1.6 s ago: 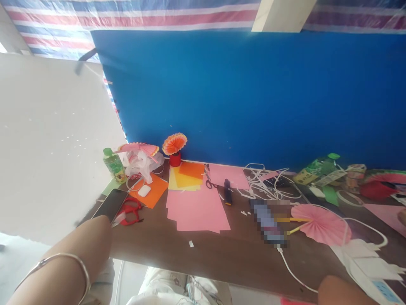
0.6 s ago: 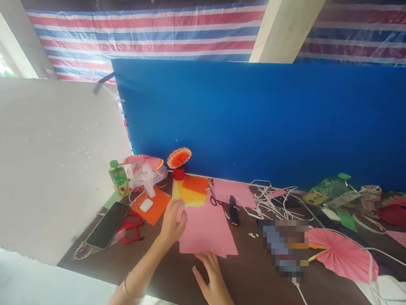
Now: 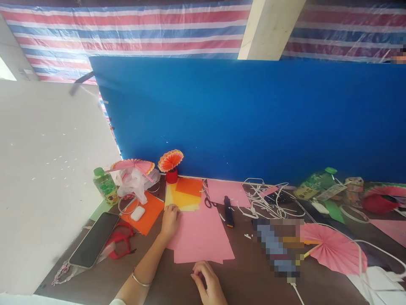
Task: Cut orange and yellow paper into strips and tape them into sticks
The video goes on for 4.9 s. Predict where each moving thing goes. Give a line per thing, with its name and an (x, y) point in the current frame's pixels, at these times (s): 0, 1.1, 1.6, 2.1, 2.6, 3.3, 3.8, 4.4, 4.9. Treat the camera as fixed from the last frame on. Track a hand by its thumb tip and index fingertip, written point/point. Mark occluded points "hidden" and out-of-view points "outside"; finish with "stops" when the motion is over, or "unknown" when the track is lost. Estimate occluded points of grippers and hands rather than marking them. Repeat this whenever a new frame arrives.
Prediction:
pink paper sheet: (228, 191) (228, 191) (229, 191) (240, 183) (225, 180) (192, 220) (187, 239) (182, 245) (182, 245)
pink paper fan with yellow-orange rim: (133, 166) (133, 166) (133, 166) (133, 166) (133, 166) (133, 166) (133, 166) (133, 166) (136, 147)
left hand: (180, 213)/(182, 215) (192, 218)/(192, 223) (193, 219)/(193, 224) (192, 218)/(193, 223) (180, 206)/(187, 211) (180, 209)/(179, 204) (178, 207)/(180, 210) (151, 182)/(153, 182) (157, 173)/(158, 175)
right hand: (196, 272)/(196, 278) (216, 217)/(216, 216) (214, 199)/(220, 195) (252, 188)/(251, 189) (228, 205)/(224, 200) (215, 228)/(211, 224) (210, 228)/(208, 225) stops

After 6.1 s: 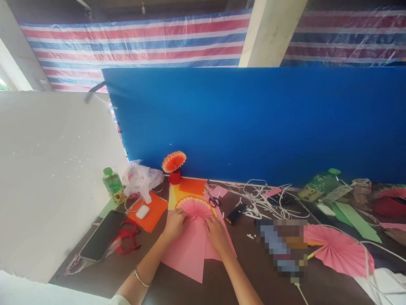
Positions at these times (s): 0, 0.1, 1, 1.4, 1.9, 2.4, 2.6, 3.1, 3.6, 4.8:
pink paper fan with yellow-orange rim: (194, 209) (194, 209) (188, 221) (190, 221) (194, 222) (194, 223) (194, 224) (192, 224) stops
pink paper stick: hidden hidden (222, 219) (209, 213) (215, 214) (214, 213) (211, 213) (211, 213) (210, 211) (207, 211)
pink paper stick: hidden hidden (187, 251) (197, 249) (202, 251) (201, 254) (199, 255) stops
left hand: (187, 219)/(189, 218) (187, 220)/(189, 221) (173, 207)/(178, 205) (177, 214)/(179, 203) (179, 215)/(181, 209) (185, 216)/(185, 211) (192, 223)/(193, 222) (192, 224)/(195, 225) stops
right hand: (207, 223)/(202, 223) (209, 223)/(202, 222) (210, 226)/(200, 221) (205, 219)/(203, 224) (203, 221)/(201, 220) (200, 221)/(200, 219) (197, 222)/(198, 223) (197, 223)/(198, 225) (197, 225)/(199, 228) (195, 227)/(200, 228)

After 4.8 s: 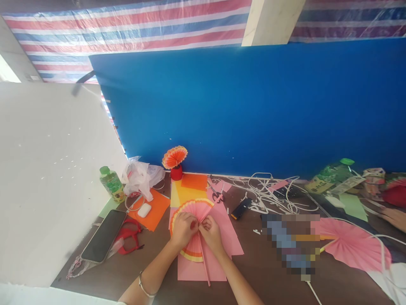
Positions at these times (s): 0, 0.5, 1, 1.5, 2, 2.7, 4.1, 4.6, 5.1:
pink paper fan with yellow-orange rim: (194, 223) (194, 224) (190, 223) (191, 223) (192, 224) (180, 217) (191, 208) (190, 203) (189, 202)
pink paper stick: (211, 207) (211, 205) (202, 205) (208, 208) (211, 208) (221, 202) (233, 194) stops
pink paper stick: (204, 255) (204, 255) (203, 253) (204, 253) (204, 255) (197, 241) (200, 223) stops
left hand: (194, 223)/(197, 224) (194, 223)/(197, 224) (191, 220)/(194, 221) (192, 221)/(195, 222) (192, 223)/(195, 224) (182, 215)/(185, 216) (195, 229)/(200, 227) stops
right hand: (200, 223)/(204, 225) (200, 224)/(203, 223) (202, 223)/(203, 220) (201, 219)/(202, 218) (203, 220)/(205, 222) (221, 216)/(220, 212) (201, 234)/(197, 229) (201, 233)/(198, 227) (202, 230)/(198, 227)

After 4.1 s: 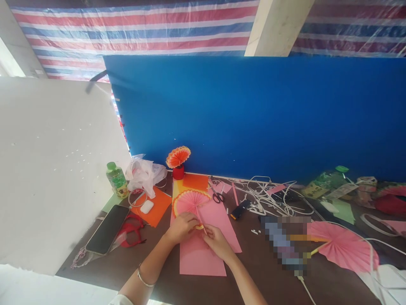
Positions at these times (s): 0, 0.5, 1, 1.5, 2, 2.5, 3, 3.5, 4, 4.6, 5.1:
pink paper fan with yellow-orange rim: (192, 207) (191, 201) (190, 201) (190, 202) (191, 200) (197, 200) (202, 204) (198, 196) (196, 192) (199, 195) (237, 192)
pink paper stick: (201, 221) (200, 220) (200, 221) (205, 220) (209, 209) (213, 204) (227, 200) (241, 190) (240, 191) (240, 191) hidden
left hand: (196, 227)/(201, 226) (198, 224)/(199, 225) (196, 224)/(199, 225) (195, 222)/(199, 224) (193, 221)/(198, 225) (192, 221)/(196, 224) (189, 220)/(193, 224) (178, 209)/(183, 213) (180, 207)/(183, 213) (182, 210)/(186, 214) (192, 209)/(196, 209)
right hand: (202, 232)/(197, 227) (201, 231)/(198, 225) (202, 228)/(198, 225) (210, 221)/(204, 222) (217, 209)/(214, 210) (224, 201)/(221, 203) (233, 199)/(230, 200) (251, 198)/(248, 194) (237, 195)/(239, 196) (216, 195)/(215, 195) (254, 202)/(254, 200)

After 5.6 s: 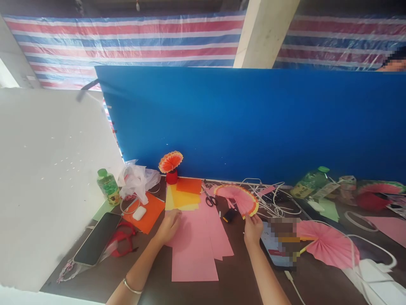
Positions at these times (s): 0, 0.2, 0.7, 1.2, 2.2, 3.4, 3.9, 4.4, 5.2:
pink paper sheet: (193, 243) (193, 243) (193, 242) (193, 233) stops
small orange paper sheet: (189, 186) (189, 186) (189, 186) (189, 186) (187, 211) (191, 218) stops
left hand: (180, 217)/(183, 214) (176, 221)/(181, 216) (183, 245)/(185, 222) (177, 226)/(178, 212) (176, 222)/(177, 211) (177, 223)/(178, 223) (177, 223)/(176, 225) (176, 224)/(176, 224) (189, 241)/(191, 226)

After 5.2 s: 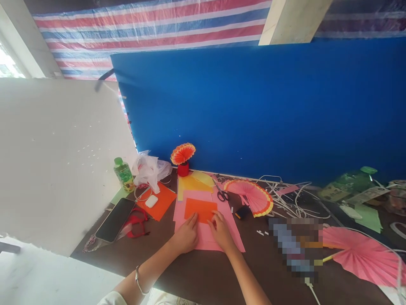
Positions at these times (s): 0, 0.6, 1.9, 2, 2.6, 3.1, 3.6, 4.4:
small orange paper sheet: (200, 211) (201, 211) (201, 211) (201, 211) (201, 211) (203, 212) (201, 216) (204, 220)
left hand: (198, 233)/(201, 219) (204, 240)/(202, 219) (193, 231)/(194, 215) (190, 228)/(190, 213) (187, 225)/(192, 217) (195, 220)/(197, 222) stops
right hand: (211, 220)/(211, 224) (203, 233)/(201, 222) (217, 234)/(217, 223) (217, 234)/(217, 223) (217, 234)/(217, 223) (216, 232)/(215, 222) (206, 224)/(204, 227) (216, 231)/(216, 237)

